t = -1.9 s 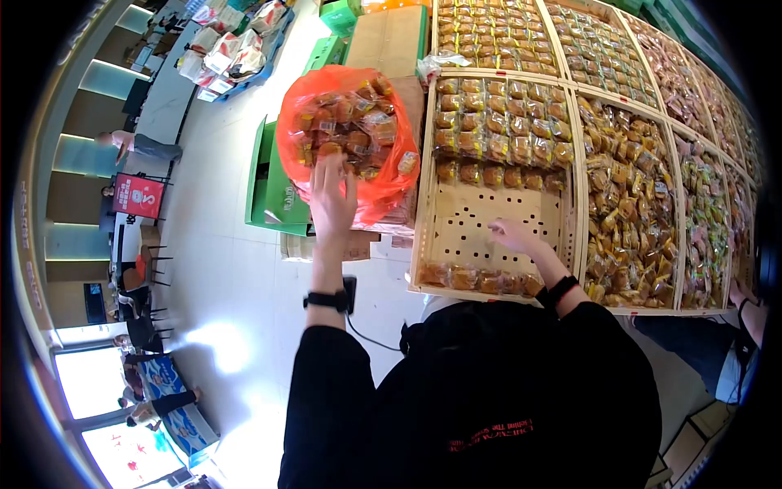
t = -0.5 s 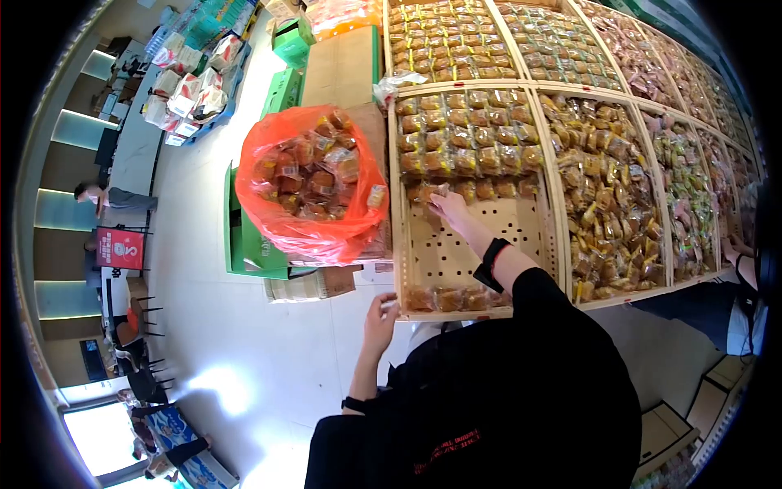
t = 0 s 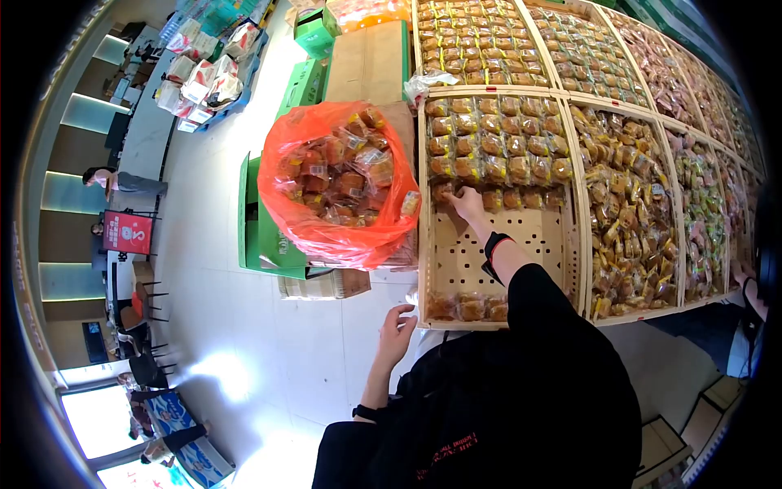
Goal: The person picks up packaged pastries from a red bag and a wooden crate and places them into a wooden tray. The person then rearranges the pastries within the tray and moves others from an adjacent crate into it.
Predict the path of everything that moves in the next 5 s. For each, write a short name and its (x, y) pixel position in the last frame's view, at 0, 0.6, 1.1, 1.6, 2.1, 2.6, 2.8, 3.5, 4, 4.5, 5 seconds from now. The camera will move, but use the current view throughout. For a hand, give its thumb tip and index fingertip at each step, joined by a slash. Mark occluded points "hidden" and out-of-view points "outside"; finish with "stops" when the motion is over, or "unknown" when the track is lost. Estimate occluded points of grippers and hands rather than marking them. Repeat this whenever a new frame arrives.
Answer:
wrapped golden pastry: (447, 194) (515, 229) (553, 309) (567, 307) hidden hidden hidden hidden hidden hidden hidden
wrapped pastry with yellow label: hidden hidden hidden hidden hidden hidden hidden hidden (363, 174) (334, 195) (427, 274)
left hand: (414, 316)/(410, 305) (435, 317)/(434, 306) (493, 310)/(492, 298) (509, 311)/(514, 292) (500, 309)/(499, 301) (526, 313)/(523, 302) (522, 313)/(523, 300) (361, 176)/(355, 161) (363, 176)/(351, 164) (317, 209)/(322, 202) (411, 281)/(417, 284)
right hand: (444, 192)/(458, 197) (520, 229)/(521, 236) (534, 310)/(535, 307) (561, 294)/(564, 288) (530, 313)/(529, 300) (540, 305)/(542, 299) (541, 305)/(540, 297) (548, 301)/(537, 286) (555, 308)/(548, 294) (560, 294)/(561, 291) (558, 297)/(560, 295)

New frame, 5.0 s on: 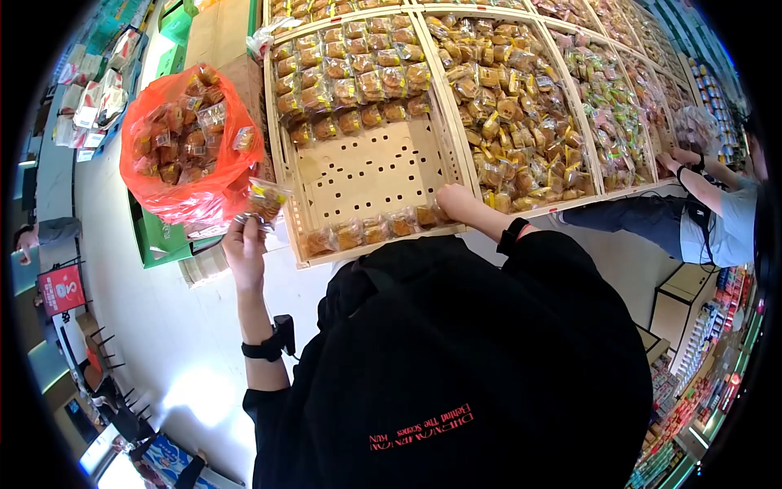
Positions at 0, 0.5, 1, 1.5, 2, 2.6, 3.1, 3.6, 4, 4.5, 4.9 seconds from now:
wrapped golden pastry: hidden (427, 216) (444, 214) hidden hidden hidden hidden hidden hidden hidden hidden
wrapped pastry with yellow label: (265, 202) (295, 221) (337, 218) (360, 207) (340, 199) (314, 120) hidden hidden hidden hidden hidden
left hand: (250, 213)/(259, 216) (278, 230)/(286, 234) (321, 221)/(329, 222) (342, 215)/(347, 221) (322, 219)/(320, 217) (282, 286)/(281, 276) (178, 179)/(162, 165) (219, 171)/(203, 155) (215, 177)/(202, 159) (222, 163)/(200, 146) (208, 153)/(177, 146)
right hand: (446, 204)/(448, 202) (426, 199)/(427, 194) (378, 195)/(381, 189) (360, 180)/(362, 182) (334, 199)/(340, 191) (303, 126)/(321, 121) (349, 123)/(350, 141) (398, 131)/(399, 145) (380, 134)/(380, 145) (315, 170)/(318, 183) (350, 180)/(344, 178)

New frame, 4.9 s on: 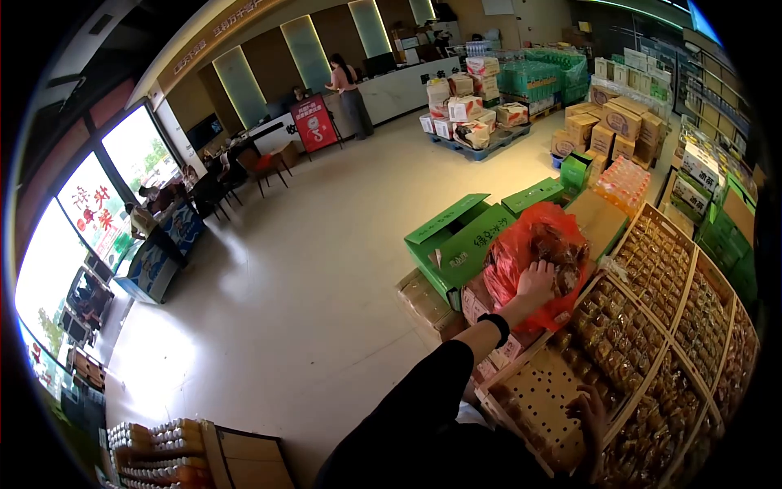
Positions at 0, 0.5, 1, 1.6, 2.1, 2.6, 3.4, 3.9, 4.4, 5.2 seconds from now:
wrapped pastry with yellow label: (556, 279) (598, 358) (610, 376) (622, 378) (608, 390) (582, 367) (576, 348) stops
left hand: (550, 290)/(548, 265) (597, 367)/(605, 336) (603, 359)/(597, 361) (604, 372)/(603, 372) (576, 399)/(588, 392) (540, 379)/(549, 370) (528, 380)/(534, 371) (530, 375)/(537, 369) (534, 381)/(541, 375) (548, 275)/(553, 260)
right hand: (582, 392)/(578, 388) (606, 365)/(600, 359) (615, 389)/(617, 374) (631, 388)/(627, 379) (602, 393)/(604, 384) (579, 366)/(580, 367) (576, 338)/(577, 354) (577, 355)/(568, 355) (563, 348)/(559, 361) (568, 392)/(563, 395)

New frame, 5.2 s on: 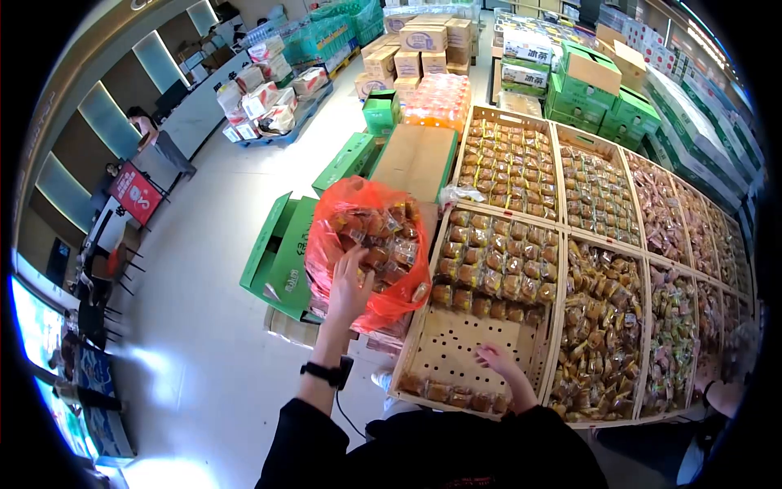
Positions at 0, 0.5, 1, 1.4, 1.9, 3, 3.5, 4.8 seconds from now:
wrapped brown pastry: hidden (361, 225) (442, 324) (459, 354) (469, 371) (483, 308) stops
left hand: (371, 271)/(367, 252) (366, 240)/(358, 218) (429, 304)/(434, 299) (447, 335)/(451, 327) (465, 377)/(461, 356) (420, 364)/(422, 359) (417, 368)/(418, 362) (416, 252)/(409, 242)
right hand: (478, 346)/(475, 349) (498, 358)/(493, 356) (477, 345)/(469, 339) (473, 347)/(472, 344) (472, 381)/(469, 366) (474, 301)/(473, 309) (485, 295)/(471, 305) (529, 347)/(519, 351)

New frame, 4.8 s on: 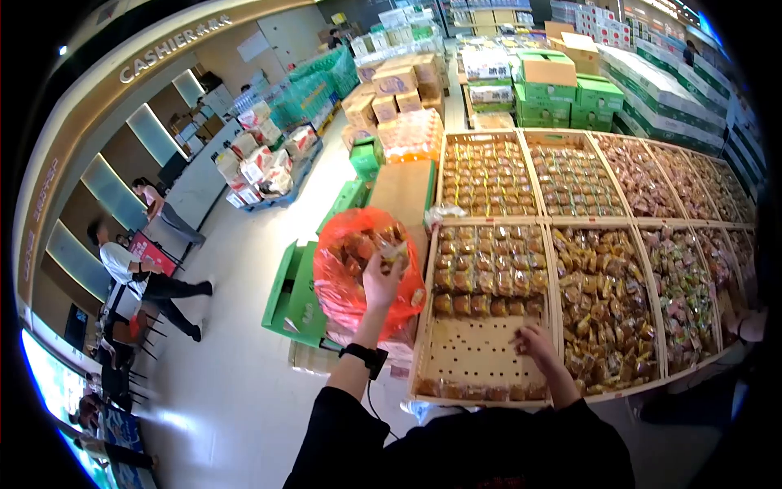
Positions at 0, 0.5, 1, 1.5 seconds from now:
wrapped golden pastry: (391, 253) (467, 319) (502, 337) (503, 304)
left hand: (399, 255)/(392, 249) (462, 301)/(466, 302) (467, 347)/(466, 336) (414, 361)/(413, 351)
right hand: (523, 324)/(516, 330) (481, 311)/(475, 309) (503, 332)/(503, 331) (499, 300)/(502, 303)

